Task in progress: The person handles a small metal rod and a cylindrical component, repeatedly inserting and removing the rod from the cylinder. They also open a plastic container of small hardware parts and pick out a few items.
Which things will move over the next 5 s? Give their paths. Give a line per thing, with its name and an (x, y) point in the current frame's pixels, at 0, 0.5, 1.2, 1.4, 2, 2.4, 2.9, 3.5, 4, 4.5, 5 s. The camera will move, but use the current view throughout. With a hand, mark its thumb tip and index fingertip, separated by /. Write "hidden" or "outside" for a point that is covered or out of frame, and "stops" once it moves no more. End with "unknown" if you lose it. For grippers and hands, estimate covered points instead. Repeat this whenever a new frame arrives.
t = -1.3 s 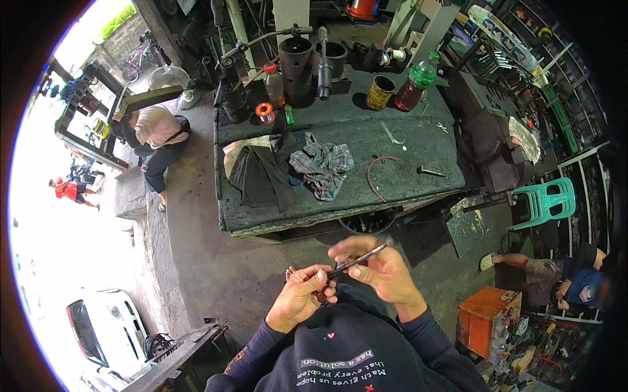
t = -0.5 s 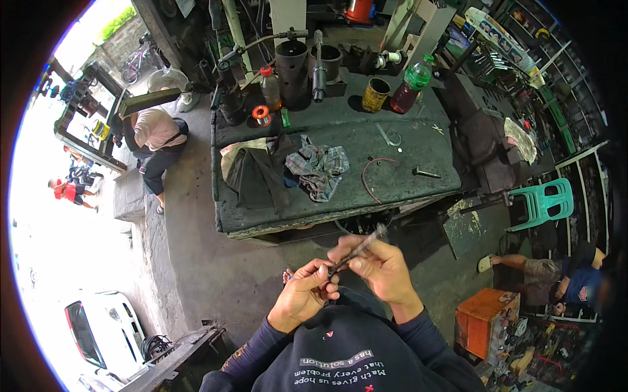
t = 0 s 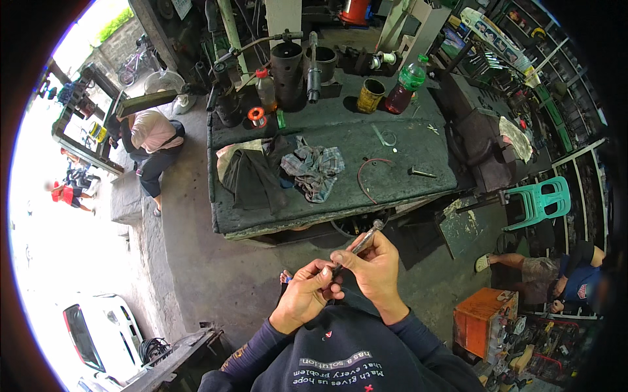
long dark metal rod with bolt head: (355, 250) (353, 248) (364, 254) (351, 258) (341, 277) (337, 274) (337, 270) (344, 281) (352, 267) (363, 264) (363, 265)
left hand: (324, 266)/(331, 266) (324, 267)/(332, 270) (334, 271)/(334, 267) (320, 266)/(321, 261) (316, 268)/(315, 253) (323, 260)/(314, 236) (320, 254)/(320, 236) (329, 275)/(331, 282) (343, 277)/(345, 256) (349, 271)/(348, 263) (349, 273)/(345, 266)
right hand: (339, 254)/(348, 247) (341, 252)/(347, 240) (348, 253)/(352, 242) (368, 263)/(374, 246) (354, 275)/(349, 290) (352, 271)/(346, 291) (354, 272)/(347, 292) (351, 276)/(346, 261) (358, 267)/(358, 256) (371, 260)/(371, 251) (374, 260)/(374, 251)

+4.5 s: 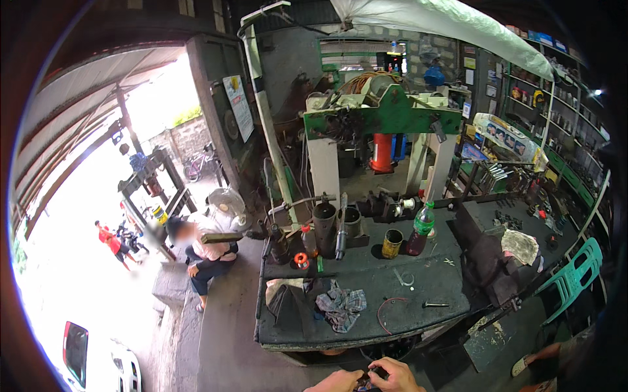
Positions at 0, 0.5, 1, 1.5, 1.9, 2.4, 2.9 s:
left hand: (359, 384)/(360, 378) (359, 386)/(356, 380) (356, 388)/(355, 384) (356, 389)/(360, 372) (357, 385)/(353, 372) (360, 390)/(362, 382) outside
right hand: (372, 374)/(373, 368) (375, 375)/(377, 368) (366, 376)/(370, 368) (365, 373)/(368, 367) (364, 376)/(368, 370) (366, 379)/(369, 373) (369, 381)/(373, 381)

